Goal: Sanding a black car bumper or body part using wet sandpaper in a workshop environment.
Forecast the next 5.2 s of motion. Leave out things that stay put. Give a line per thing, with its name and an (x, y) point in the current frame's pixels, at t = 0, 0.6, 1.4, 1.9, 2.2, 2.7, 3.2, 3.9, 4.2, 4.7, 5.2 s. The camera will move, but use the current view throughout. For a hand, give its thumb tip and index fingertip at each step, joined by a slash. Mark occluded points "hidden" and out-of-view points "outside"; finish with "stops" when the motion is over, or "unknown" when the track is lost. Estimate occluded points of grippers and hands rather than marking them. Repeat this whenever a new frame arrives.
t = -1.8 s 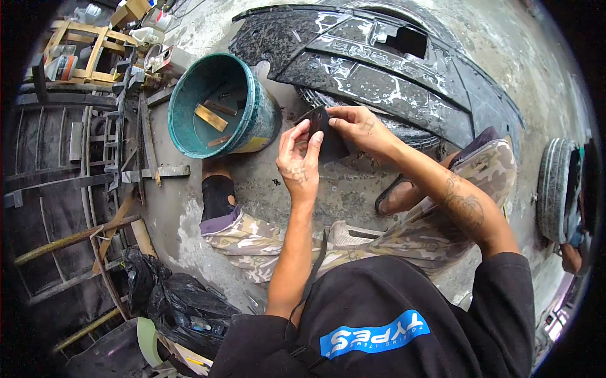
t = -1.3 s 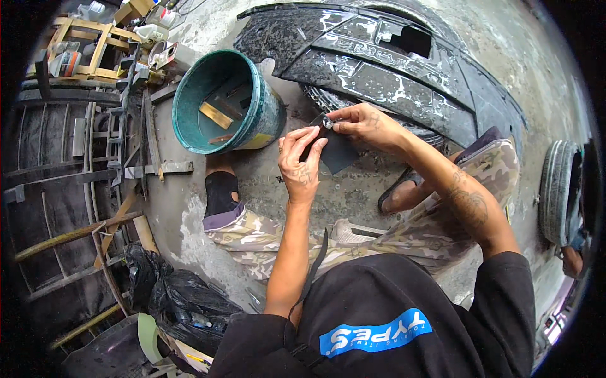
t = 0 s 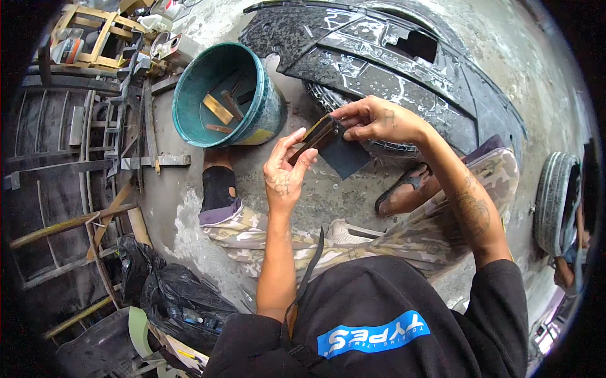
black and yellow sandpaper folded around a sanding block: (335, 148) (335, 149) (342, 163) (221, 98) (236, 99) (213, 95) (311, 137) (307, 112) (309, 109) (327, 109) (304, 111)
black carbon-patterned car body panel: (383, 67) (383, 67) (383, 67) (383, 67) (386, 71) (386, 77) (398, 97) (392, 91) (394, 90) (403, 94) (393, 96)
left hand: (313, 151)/(302, 130) (314, 148)/(306, 129) (332, 169)/(329, 129) (234, 99)/(216, 94) (241, 111)/(234, 102) (220, 106)/(209, 100) (324, 137)/(315, 127) (324, 119)/(306, 113) (322, 114)/(314, 113) (339, 117)/(328, 112) (316, 112)/(310, 112)
right hand: (348, 138)/(328, 120) (345, 139)/(328, 120) (336, 137)/(334, 137) (417, 97)/(408, 73) (432, 97)/(433, 70) (418, 106)/(420, 77) (436, 127)/(436, 96) (429, 116)/(428, 87) (431, 117)/(432, 89) (436, 115)/(438, 87) (425, 123)/(429, 96)

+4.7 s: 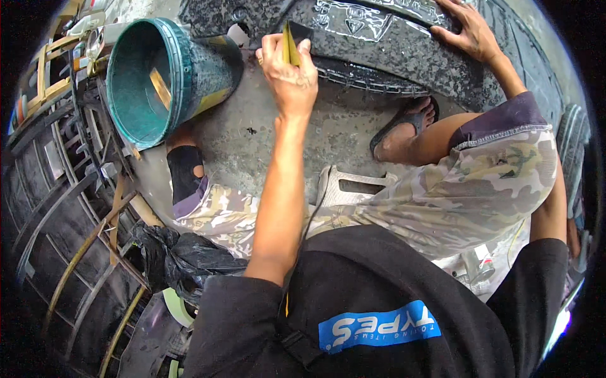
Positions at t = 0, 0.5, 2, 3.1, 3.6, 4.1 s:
black and yellow sandpaper folded around a sanding block: (295, 42) (269, 50) (293, 50) (278, 42) (268, 29) (291, 52)
black carbon-patterned car body panel: (390, 8) (378, 10) (374, 9) (372, 5) (373, 1) (375, 9)
left hand: (312, 47)/(297, 45) (282, 47)/(276, 49) (301, 46)/(291, 44) (286, 40)/(277, 37) (280, 39)/(275, 34) (294, 46)/(285, 42)
right hand: (435, 32)/outside (423, 40)/(423, 9) (419, 38)/(421, 8) stops

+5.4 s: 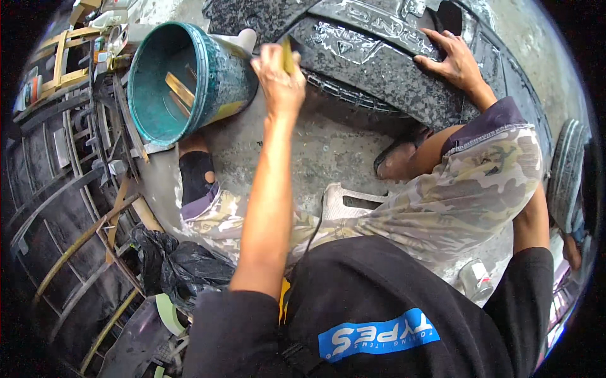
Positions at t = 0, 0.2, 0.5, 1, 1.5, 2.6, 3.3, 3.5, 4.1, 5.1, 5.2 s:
black and yellow sandpaper folded around a sanding block: (288, 54) (304, 69) (305, 69) (282, 45) (295, 64) (299, 67) (297, 58) (305, 68) (280, 49) (322, 72) (304, 57)
left hand: (302, 57)/(291, 52) (303, 62)/(295, 59) (308, 63)/(296, 56) (293, 51)/(287, 46) (298, 63)/(293, 58) (299, 62)/(292, 57) (303, 60)/(297, 56) (307, 63)/(296, 59) (293, 48)/(280, 46) (321, 66)/(310, 60) (313, 60)/(304, 55)

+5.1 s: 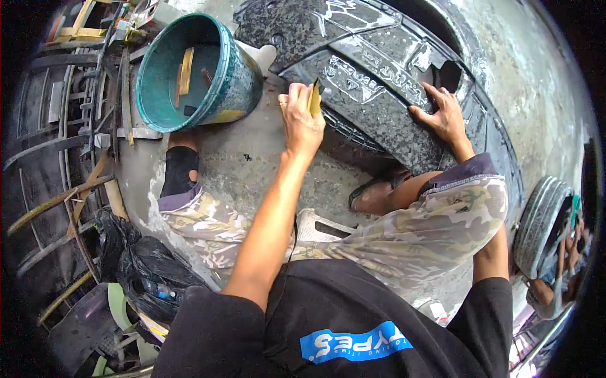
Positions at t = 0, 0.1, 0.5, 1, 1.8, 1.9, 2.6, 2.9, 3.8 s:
black and yellow sandpaper folded around a sanding block: (315, 96) (302, 78) (298, 69) (302, 75) (310, 89) (298, 66) (294, 68) (293, 71) hidden
black carbon-patterned car body panel: (388, 74) (384, 69) (386, 65) (390, 68) (394, 72) (393, 67) (392, 69) (388, 68) (404, 85)
left hand: (316, 91)/(308, 82) (310, 83)/(303, 76) (307, 74)/(300, 70) (307, 78)/(300, 73) (317, 88)/(308, 78) (309, 74)/(300, 67) (307, 77)/(297, 71) (301, 76)/(297, 72) (225, 91)/(228, 82)
right hand: (414, 108)/(424, 82) (415, 105)/(424, 80) (415, 103)/(424, 78) (415, 103)/(424, 78) (414, 104)/(424, 78) (415, 102)/(425, 76) (412, 103)/(422, 78) (409, 103)/(419, 77) (426, 132)/(435, 103)

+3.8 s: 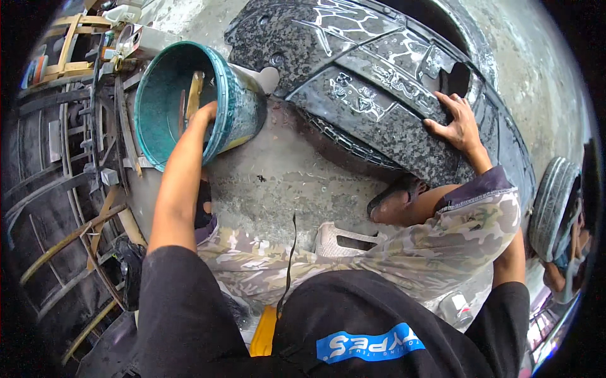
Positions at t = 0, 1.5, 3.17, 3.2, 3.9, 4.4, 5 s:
black and yellow sandpaper folded around a sanding block: hidden (329, 105) (267, 81) (267, 80) (266, 89) (295, 85) (316, 98)
black carbon-patterned car body panel: (399, 87) (391, 75) (396, 75) (396, 75) (396, 75) (396, 75) (390, 64)
left hand: (225, 105)/(227, 96) (327, 101)/(317, 97) (284, 87)/(267, 85) (285, 86)/(268, 85) (286, 86)/(278, 87) (313, 83)/(299, 87) (328, 99)/(314, 94)
right hand: (429, 122)/(436, 92) (418, 104)/(424, 75) (426, 57)/(431, 36) (427, 53)/(432, 33) (317, 117)/(336, 78) (344, 84)/(359, 60) (390, 52)/(402, 37)

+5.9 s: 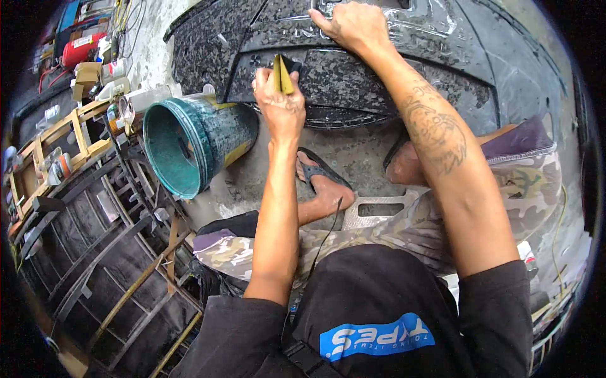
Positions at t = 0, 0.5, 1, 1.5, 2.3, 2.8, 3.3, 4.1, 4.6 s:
black and yellow sandpaper folded around a sanding block: (286, 72) (285, 67) (271, 92) (298, 63) (261, 97) (290, 79) (289, 81) (299, 90) (347, 97)
black carbon-patterned car body panel: (338, 32) (344, 27) (331, 39) (332, 43) (337, 43) (331, 42) (332, 42) (325, 40) (327, 36)
left hand: (296, 69)/(287, 69) (297, 67)/(289, 66) (282, 86)/(266, 87) (302, 74)/(297, 68) (277, 87)/(268, 93) (297, 83)/(289, 82) (296, 76)/(286, 78) (308, 91)/(300, 85) (342, 99)/(337, 83)

